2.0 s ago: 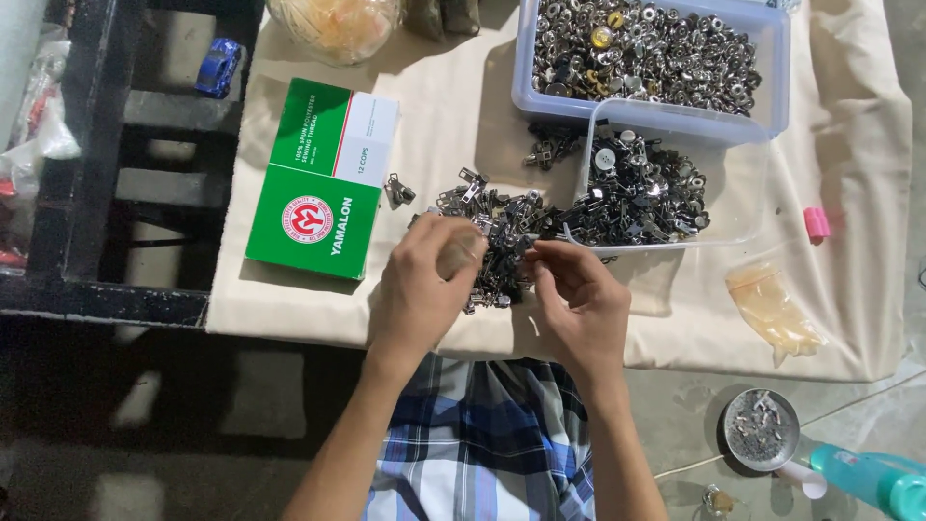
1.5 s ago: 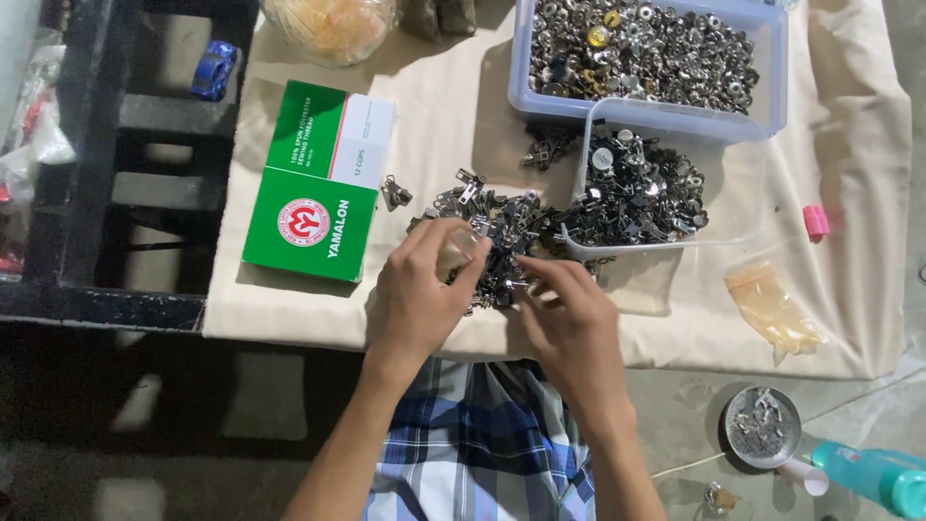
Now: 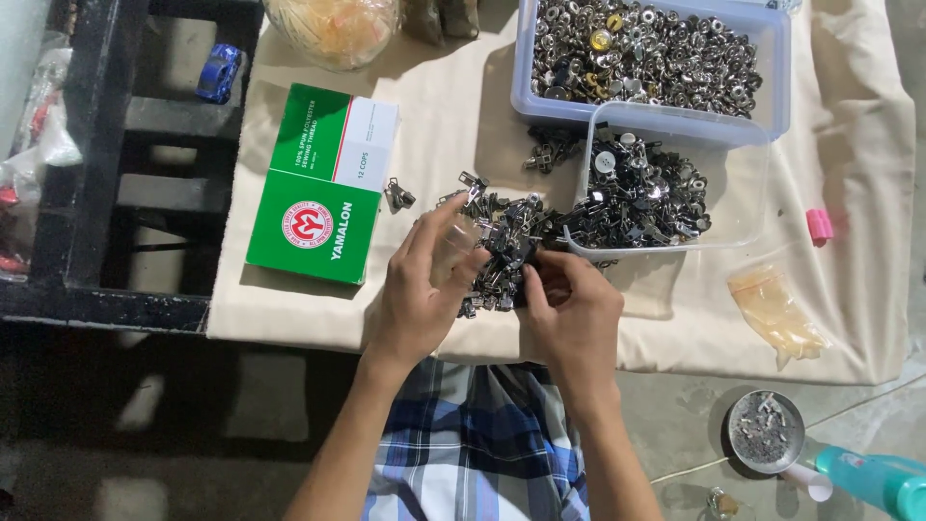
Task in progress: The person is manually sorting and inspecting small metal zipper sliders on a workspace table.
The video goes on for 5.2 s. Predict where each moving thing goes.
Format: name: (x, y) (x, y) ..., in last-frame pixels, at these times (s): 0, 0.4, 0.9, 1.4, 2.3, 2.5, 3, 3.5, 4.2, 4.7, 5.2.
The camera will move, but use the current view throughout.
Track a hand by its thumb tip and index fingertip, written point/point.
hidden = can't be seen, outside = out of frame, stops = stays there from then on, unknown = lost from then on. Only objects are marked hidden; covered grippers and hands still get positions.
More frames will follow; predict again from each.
small translucent plastic bag: (456, 246) (488, 273) (467, 256) (466, 250) (446, 239) (437, 238) (450, 237) (478, 261) (479, 264) (442, 242) (445, 238)
left hand: (487, 251)/(465, 191) (513, 299)/(507, 227) (505, 263)/(491, 225) (502, 253)/(481, 228) (472, 234)/(463, 218) (456, 227)/(465, 214) (472, 244)/(469, 220) (509, 281)/(492, 211) (506, 282)/(502, 227) (463, 235)/(461, 222) (472, 231)/(450, 214)
right hand: (528, 270)/(536, 253) (543, 274)/(556, 268) (563, 262)/(560, 256) (534, 270)/(544, 241) (495, 279)/(516, 238) (507, 282)/(510, 239) (538, 270)/(539, 240) (556, 261)/(547, 250) (551, 266)/(540, 257) (480, 291)/(494, 248) (525, 266)/(526, 234)

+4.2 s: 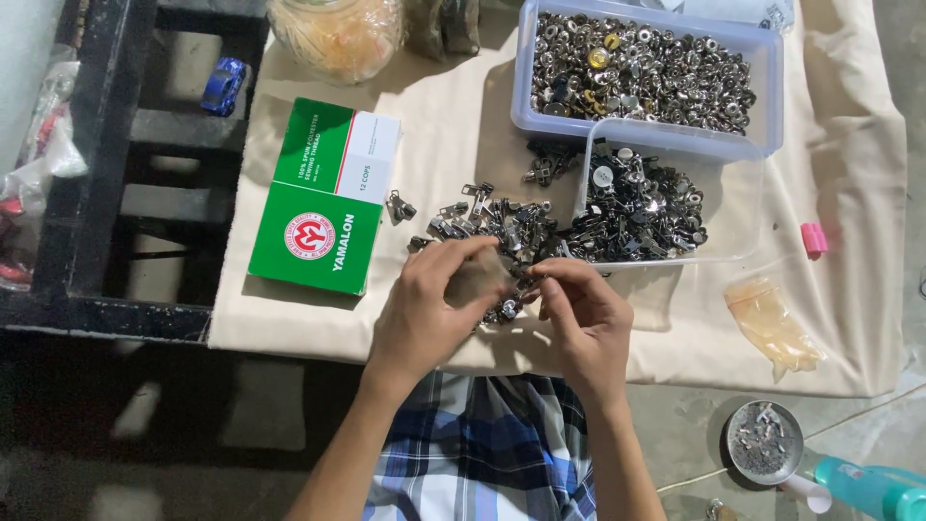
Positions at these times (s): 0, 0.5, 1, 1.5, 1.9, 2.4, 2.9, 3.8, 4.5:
small translucent plastic bag: (479, 276) (443, 254) (445, 251) (442, 239) (465, 259) (455, 254) (465, 270) (464, 265) (434, 242)
loose pile of metal zipper sliders: (509, 243) (496, 250) (499, 256) (498, 251) (503, 248) (504, 249) (501, 246) (509, 253) (502, 264)
left hand: (505, 294)/(502, 240) (464, 249)/(461, 235) (473, 244)/(451, 227) (453, 248)/(447, 208) (502, 272)/(466, 234) (483, 263)/(453, 225) (474, 286)/(469, 250) (485, 278)/(474, 234) (460, 240)/(441, 211)
right hand: (550, 279)/(540, 270) (480, 303)/(494, 261) (524, 278)/(526, 247) (500, 285)/(508, 254) (505, 282)/(516, 252) (489, 289)/(507, 248) (511, 286)/(515, 251) (509, 282)/(515, 248) (490, 295)/(509, 246)

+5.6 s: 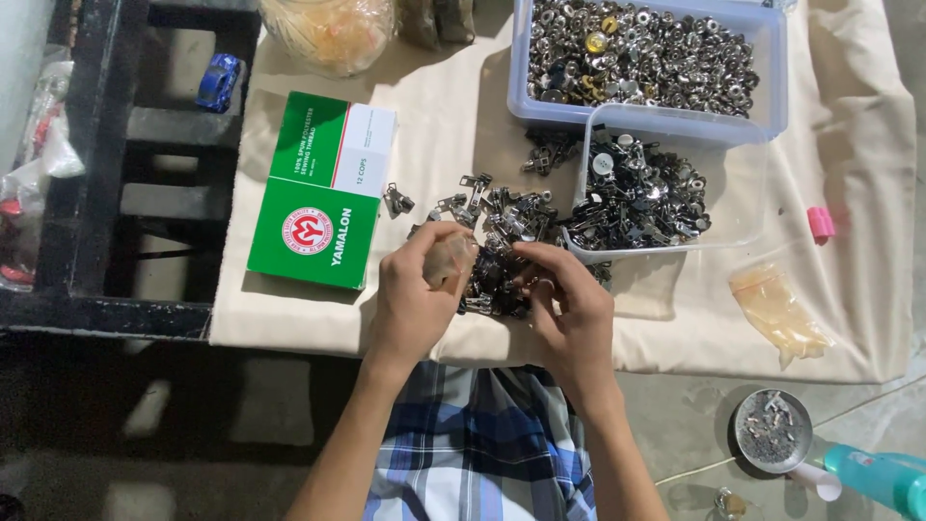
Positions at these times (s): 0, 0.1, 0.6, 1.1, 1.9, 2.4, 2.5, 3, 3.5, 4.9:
small translucent plastic bag: (449, 258) (448, 256) (469, 272) (472, 275) (440, 244) (440, 250) (442, 250) (456, 264) (454, 262) (476, 277)
loose pile of metal zipper sliders: (503, 252) (503, 252) (503, 252) (503, 252) (495, 250) (497, 271) (497, 270) (502, 274) (499, 278) (528, 271)
left hand: (473, 254)/(472, 236) (470, 252)/(469, 227) (473, 274)/(482, 255) (478, 286)/(490, 251) (443, 243)/(452, 218) (457, 242)/(464, 226) (447, 235)/(454, 223) (489, 257)/(493, 238) (468, 267)/(481, 250) (498, 283)/(485, 261)
right hand: (547, 281)/(519, 246) (545, 278)/(521, 248) (493, 291)/(493, 249) (515, 289)/(506, 248) (503, 269)/(525, 206) (480, 313)/(492, 243) (485, 309)/(501, 234) (519, 274)/(514, 250) (521, 285)/(515, 255) (520, 303)/(569, 261)

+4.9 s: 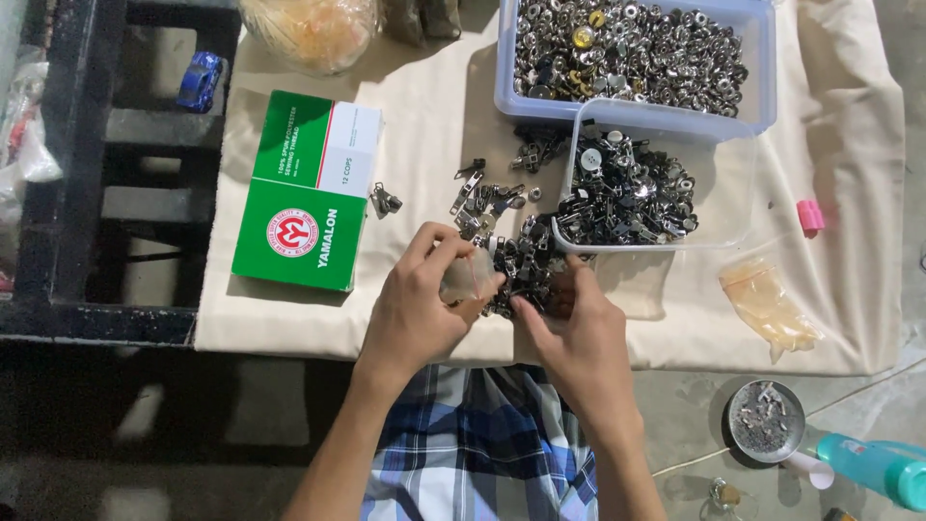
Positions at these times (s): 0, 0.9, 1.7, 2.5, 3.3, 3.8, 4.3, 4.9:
small translucent plastic bag: (466, 275) (444, 260) (465, 276) (463, 272) (476, 276) (470, 272) (463, 266) (423, 250)
loose pile of metal zipper sliders: (518, 269) (494, 271) stops
left hand: (488, 282)/(474, 259) (477, 256)/(456, 250) (474, 292)/(484, 250) (505, 288)/(489, 240) (511, 302)/(503, 245) (503, 299)/(487, 226) (501, 281)/(486, 233) (472, 248)/(440, 222)
right hand: (511, 301)/(561, 257) (520, 283)/(530, 254) (554, 274)/(548, 252) (538, 281)/(530, 262) (536, 279)/(535, 257) (537, 279)/(552, 250) (535, 285)/(539, 236) (510, 303)/(507, 296)

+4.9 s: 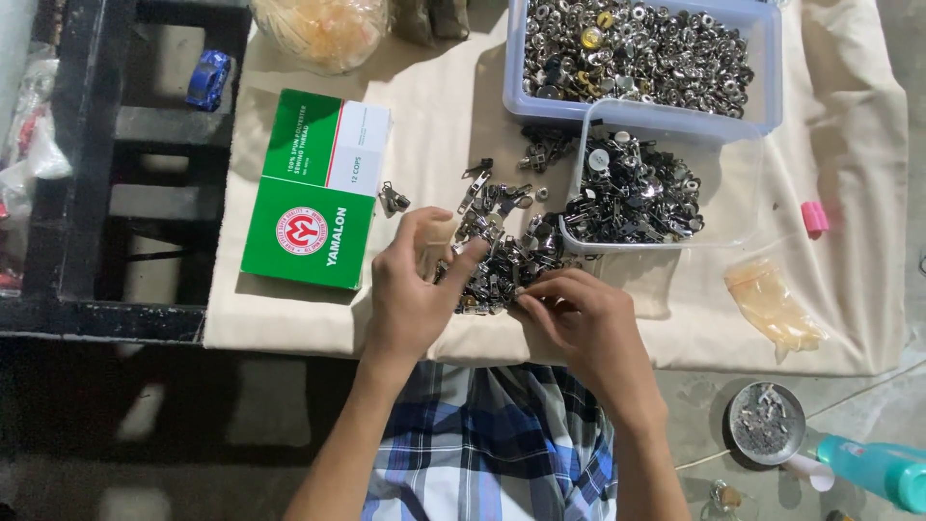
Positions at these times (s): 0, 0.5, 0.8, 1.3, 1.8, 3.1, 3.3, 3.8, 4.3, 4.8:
small translucent plastic bag: (435, 246) (455, 252) (426, 245) (471, 262) (471, 266) (446, 252) (452, 252) (481, 264) (485, 273) (493, 284)
left hand: (485, 245)/(452, 219) (479, 253)/(481, 226) (455, 231)/(451, 212) (507, 275)/(497, 239) (485, 269)/(501, 241) (471, 246)/(485, 235) (479, 247)/(482, 222) (502, 273)/(508, 215) (500, 295)/(504, 242) (518, 307)/(520, 257)
right hand: (520, 300)/(517, 294) (521, 267)/(513, 244) (604, 268)/(594, 256) (544, 287)/(542, 271) (554, 270)/(557, 251) (532, 279)/(536, 268) (531, 278)/(538, 261) (553, 269)/(551, 261) (523, 285)/(522, 276) (561, 290)/(558, 278)

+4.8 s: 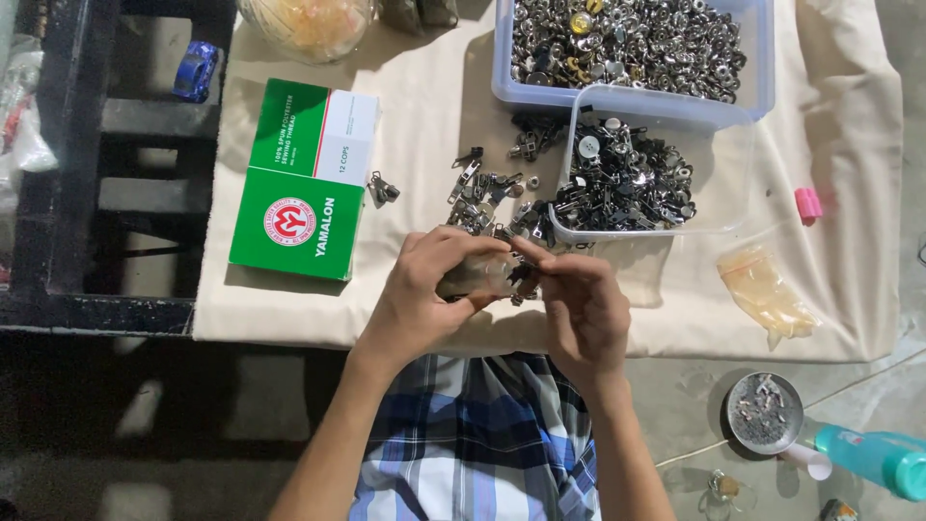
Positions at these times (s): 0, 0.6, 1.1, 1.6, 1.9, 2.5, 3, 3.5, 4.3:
small translucent plastic bag: (477, 275) (415, 228) (430, 229) (432, 228) (429, 227) (423, 229) (421, 233) (422, 229) (462, 255)
loose pile of metal zipper sliders: (514, 246) (514, 246) (475, 253) (480, 254) (470, 252) stops
left hand: (503, 297)/(503, 246) (412, 222)/(430, 190) (441, 221)/(451, 201) (441, 225)/(451, 202) (441, 223)/(451, 203) (433, 223)/(447, 201) (439, 228)/(437, 201) (468, 237)/(423, 188) (487, 278)/(480, 214)
right hand: (546, 279)/(542, 267) (544, 254)/(542, 238) (541, 251)/(552, 212) (550, 248)/(544, 205) (533, 240)/(528, 229) (517, 262)/(525, 238) (539, 258)/(542, 248) (496, 220)/(501, 201) (530, 256)/(519, 199)

